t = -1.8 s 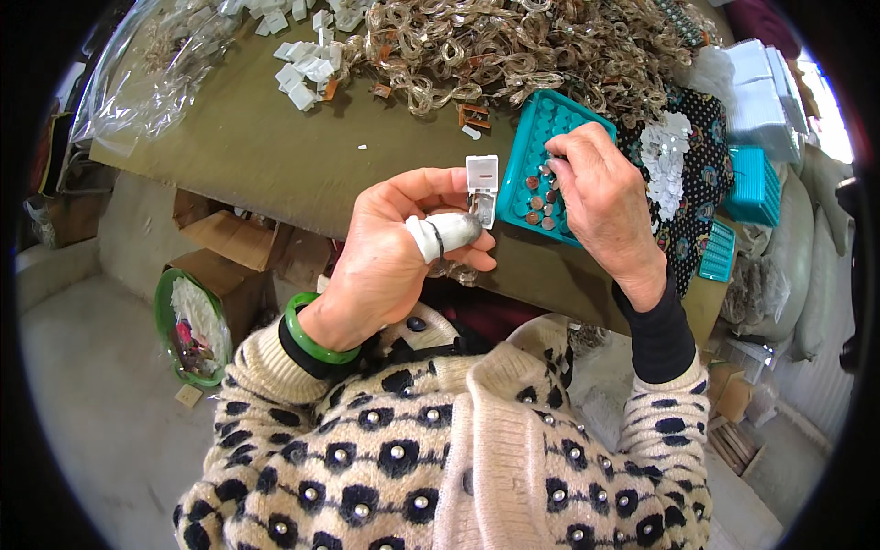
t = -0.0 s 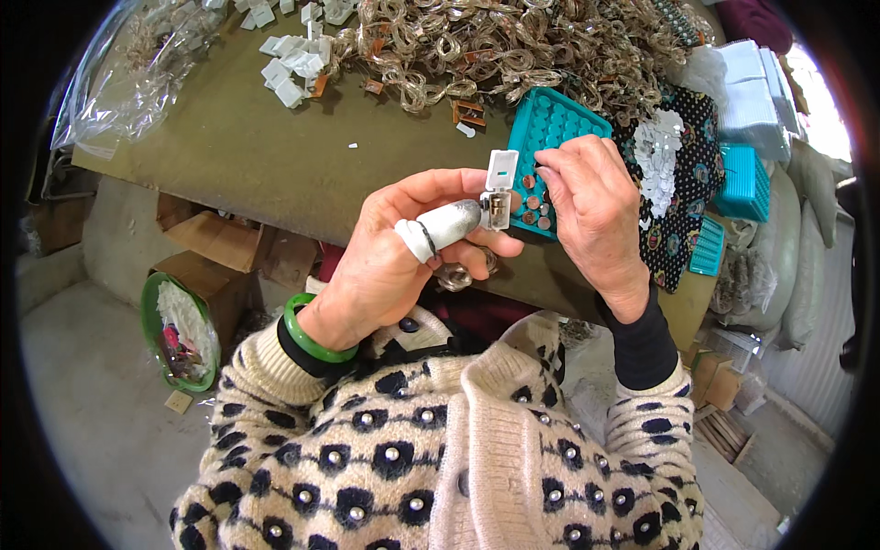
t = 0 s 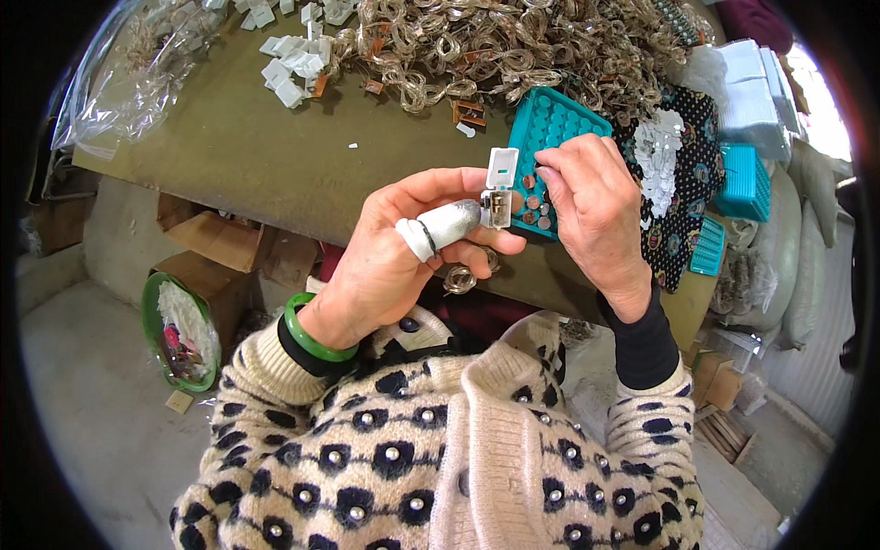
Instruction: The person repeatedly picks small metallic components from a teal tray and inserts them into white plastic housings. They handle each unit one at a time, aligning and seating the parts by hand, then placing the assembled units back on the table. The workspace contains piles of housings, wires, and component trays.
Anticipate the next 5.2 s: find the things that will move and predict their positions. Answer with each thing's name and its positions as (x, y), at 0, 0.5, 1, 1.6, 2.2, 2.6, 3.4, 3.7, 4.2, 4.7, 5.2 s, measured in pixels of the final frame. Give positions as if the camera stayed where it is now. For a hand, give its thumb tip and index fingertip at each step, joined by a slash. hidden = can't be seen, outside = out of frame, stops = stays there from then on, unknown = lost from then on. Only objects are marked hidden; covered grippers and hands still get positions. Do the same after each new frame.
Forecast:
white hinged battery housing with wire: (499, 191) (505, 194) (515, 212) (498, 217) (497, 222) (496, 225) (459, 221) (494, 242) stops
silver button cell: (538, 165) (522, 203) (514, 229) hidden hidden hidden hidden hidden hidden hidden hidden
small white plastic tab: hidden hidden hidden hidden hidden hidden hidden (635, 221) (595, 232) (505, 235) (503, 232)
left hand: (463, 205)/(488, 175) (464, 202)/(487, 172) (485, 229)/(499, 205) (473, 232)/(475, 211) (464, 234)/(474, 208) (459, 221)/(471, 200) (429, 237)/(447, 187) (478, 252)/(488, 211) (468, 236)/(491, 200) (454, 231)/(483, 201) (472, 235)/(485, 212)
right hand: (546, 174)/(548, 161) (527, 205)/(539, 196) (519, 231)/(528, 221) (511, 227)/(505, 156) (515, 199)/(521, 180) (487, 240)/(492, 206) (635, 234)/(645, 220) (636, 226)/(642, 219) (606, 236)/(603, 228) (519, 235)/(519, 229) (517, 238)/(518, 230)

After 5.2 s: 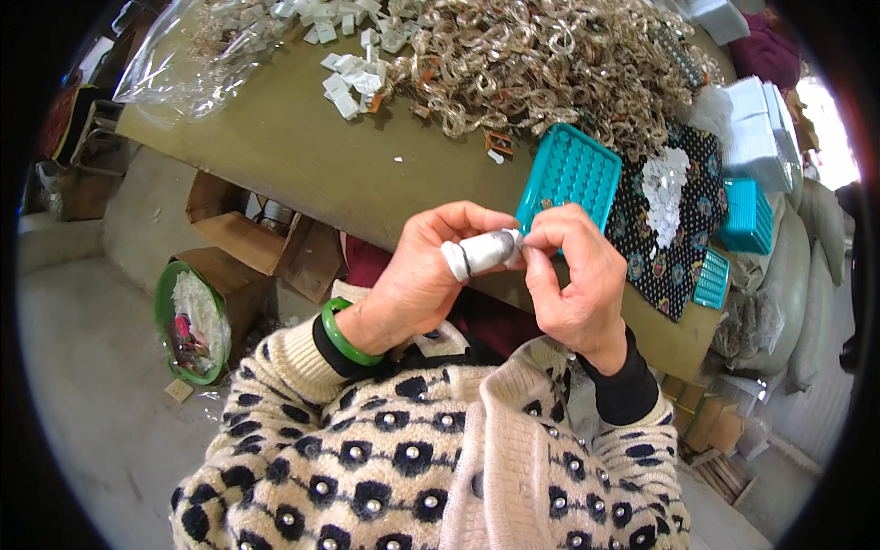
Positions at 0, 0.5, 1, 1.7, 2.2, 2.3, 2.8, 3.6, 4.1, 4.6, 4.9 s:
white hinged battery housing with wire: (513, 245) (458, 197) (441, 194) (394, 176) (417, 198) (417, 202) (432, 266) hidden hidden hidden hidden
white hinged battery housing: hidden hidden hidden hidden hidden hidden hidden hidden (443, 174) (494, 226) (504, 175)
coiled wire with small switch: hidden hidden hidden (523, 177) (534, 226) (534, 227) (485, 258) (472, 212) (499, 163) (527, 172) (529, 195)
left hand: (497, 242)/(508, 225) (428, 185)/(457, 167) (423, 180)/(444, 168) (418, 175)/(440, 154) (456, 194)/(462, 188) (449, 192)/(457, 193) (418, 222)/(458, 241) (371, 75)/(372, 56) (402, 166)/(409, 138) (478, 233)/(493, 221) (459, 193)/(492, 161)
right hand: (534, 251)/(536, 241) (489, 157)/(474, 142) (391, 92)/(374, 85) (497, 116)/(486, 93) (485, 208)/(494, 180) (485, 213)/(496, 193) (489, 252)/(493, 245) (474, 219)/(476, 204) (500, 182)/(503, 165) (534, 196)/(539, 181) (536, 207)/(541, 194)

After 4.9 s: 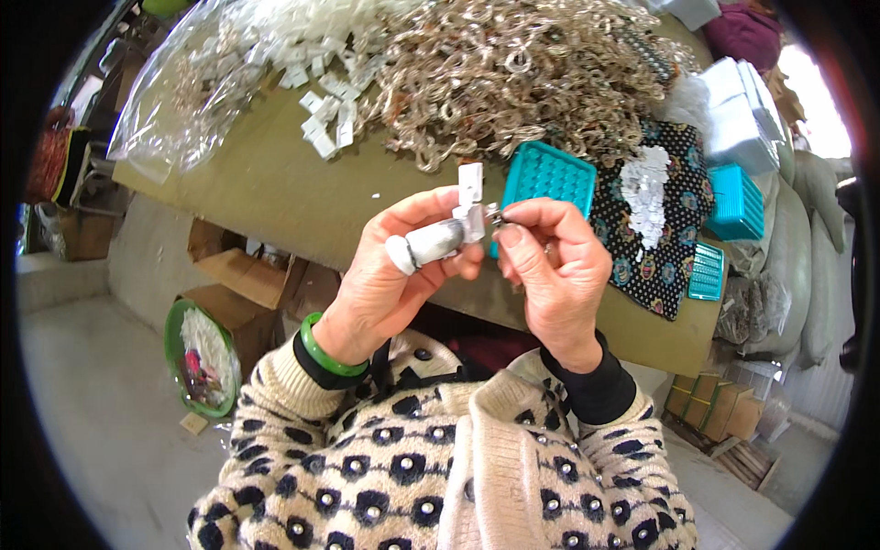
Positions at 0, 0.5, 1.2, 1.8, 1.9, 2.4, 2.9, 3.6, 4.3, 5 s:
white hinged battery housing: (470, 203) (461, 208) (450, 202) (436, 200) (434, 199) (466, 219) (453, 256) (474, 243) (492, 233) (507, 239)
coiled wire with small switch: (496, 220) (509, 289) (504, 259) (500, 234) (495, 235) (481, 267) (467, 297) (476, 292) hidden hidden
silver button cell: hidden hidden hidden hidden hidden hidden hidden (556, 223) (535, 244) (521, 248)
left hand: (427, 227)/(459, 190) (435, 232)/(447, 197) (447, 228)/(433, 199) (416, 210)/(438, 193) (413, 210)/(435, 189) (458, 252)/(456, 228) (439, 276)/(450, 246) (463, 257)/(468, 242) (474, 254)/(484, 223) (497, 268)/(500, 232)
right hand: (504, 231)/(508, 217) (495, 231)/(497, 225) (476, 245)/(462, 229) (474, 235)/(483, 220) (472, 236)/(480, 221) (475, 243)/(469, 224) (550, 230)/(552, 216) (557, 228)/(562, 221) (546, 249)/(542, 236) (526, 253)/(527, 239)

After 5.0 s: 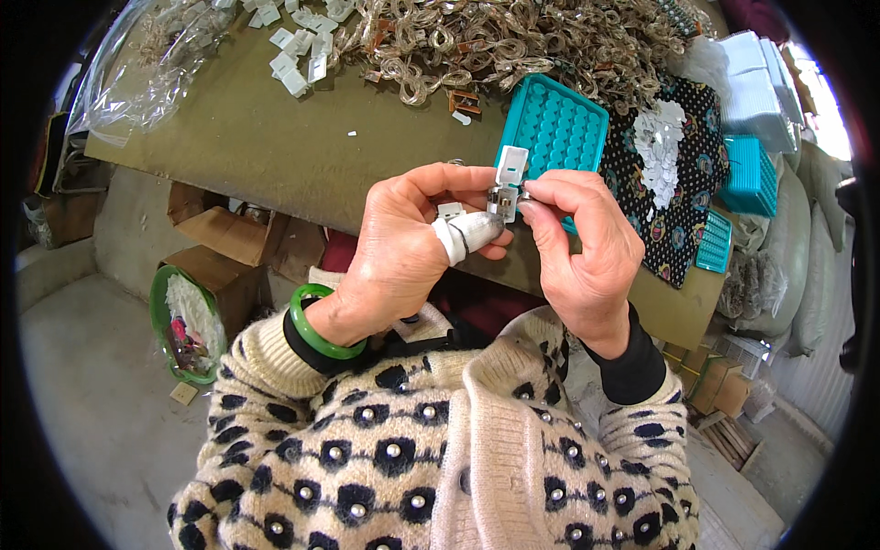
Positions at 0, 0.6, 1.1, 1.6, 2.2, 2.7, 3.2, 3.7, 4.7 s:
white hinged battery housing: (507, 184) (475, 183) (488, 158) (500, 169) (519, 206) (491, 196) (478, 201) (476, 210) hidden
coiled wire with small switch: hidden (480, 242) (472, 222) (501, 229) (516, 261) (500, 246) hidden hidden hidden
silver button cell: (524, 195) (505, 185) (487, 176) hidden hidden hidden hidden hidden hidden
silver button cell: hidden (523, 165) (532, 169) (503, 182) hidden hidden hidden hidden hidden
left hand: (495, 217)/(499, 175) (463, 191)/(469, 174) (446, 174)/(474, 144) (464, 192)/(483, 163) (488, 228)/(501, 197) (450, 203)/(470, 181) (448, 199)/(458, 178) (453, 196)/(455, 201) (452, 191)/(466, 188)
right hand: (529, 202)/(532, 185) (530, 176)/(532, 153) (535, 174)/(536, 157) (509, 186)/(520, 173) (522, 220)/(527, 176) (517, 174)/(517, 143) (487, 187)/(490, 168) (458, 218)/(472, 181) (458, 237)/(496, 181)

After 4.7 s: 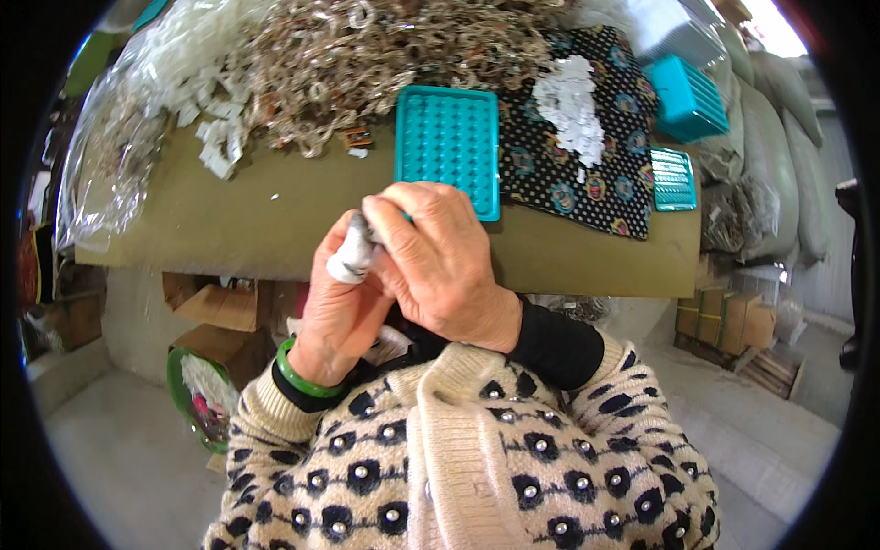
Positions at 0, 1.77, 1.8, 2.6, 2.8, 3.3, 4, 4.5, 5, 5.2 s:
white hinged battery housing: hidden (404, 242) (403, 241) hidden hidden hidden hidden hidden (261, 240) (277, 243)
coiled wire with small switch: hidden hidden hidden (368, 258) (350, 251) (321, 223) (341, 203) (350, 233) hidden hidden
coiled wire with small switch: hidden hidden hidden hidden hidden (348, 98) (311, 49) (331, 73) (357, 200) (358, 250)
left hand: (355, 221)/(371, 214) (370, 233)/(393, 214) (371, 234)/(393, 215) (328, 239)/(344, 223) (315, 234)/(322, 220) (287, 188)/(298, 182) (306, 169)/(320, 148) (310, 200)/(340, 177) (272, 221)/(286, 187) (292, 225)/(306, 193)
right hand: (372, 259)/(375, 201) (424, 232)/(420, 227) (424, 234)/(419, 228) (348, 156)/(353, 149) (319, 143)/(335, 135) (332, 71)/(341, 81) (310, 30)/(310, 45) (347, 64)/(351, 76) (375, 193)/(379, 180) (365, 214)/(353, 154)

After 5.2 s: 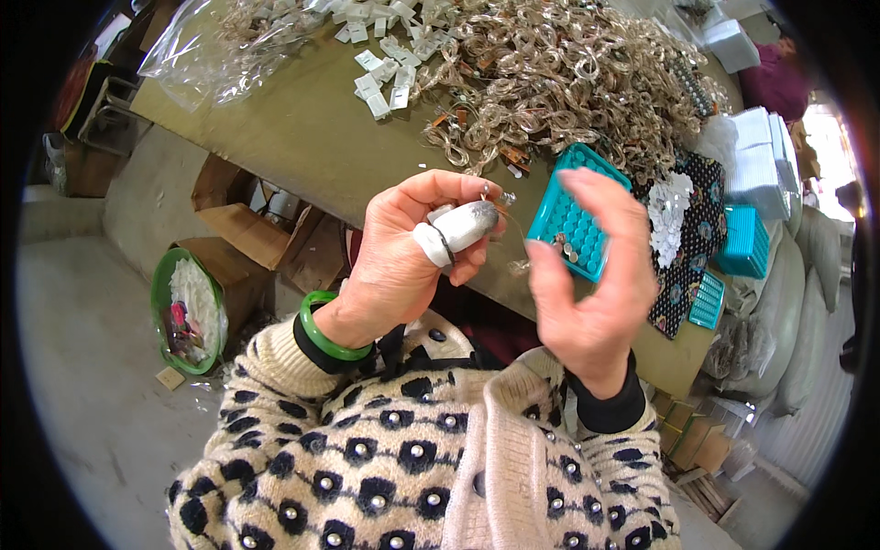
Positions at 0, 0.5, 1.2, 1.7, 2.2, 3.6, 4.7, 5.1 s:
white hinged battery housing: (440, 214) (437, 276) (420, 276) hidden hidden hidden hidden hidden
white hinged battery housing: hidden hidden hidden hidden (364, 102) (495, 195) (474, 183) (491, 235)
coiled wire with small switch: (521, 261) (544, 265) (530, 265) (472, 214) (483, 255) (547, 267) (506, 280) (468, 314)
left hand: (473, 210)/(487, 187) (450, 220)/(469, 221) (416, 221)/(452, 240) (361, 96)/(354, 89) (362, 109)/(357, 91) (496, 231)/(496, 199) (464, 197)/(479, 176) (459, 244)/(484, 227)
right hand: (542, 237)/(573, 189) (496, 244)/(503, 235) (490, 259)/(490, 242) (469, 151)/(467, 145) (468, 190)/(466, 180) (522, 236)/(525, 225) (510, 236)/(509, 209) (581, 258)/(590, 247)

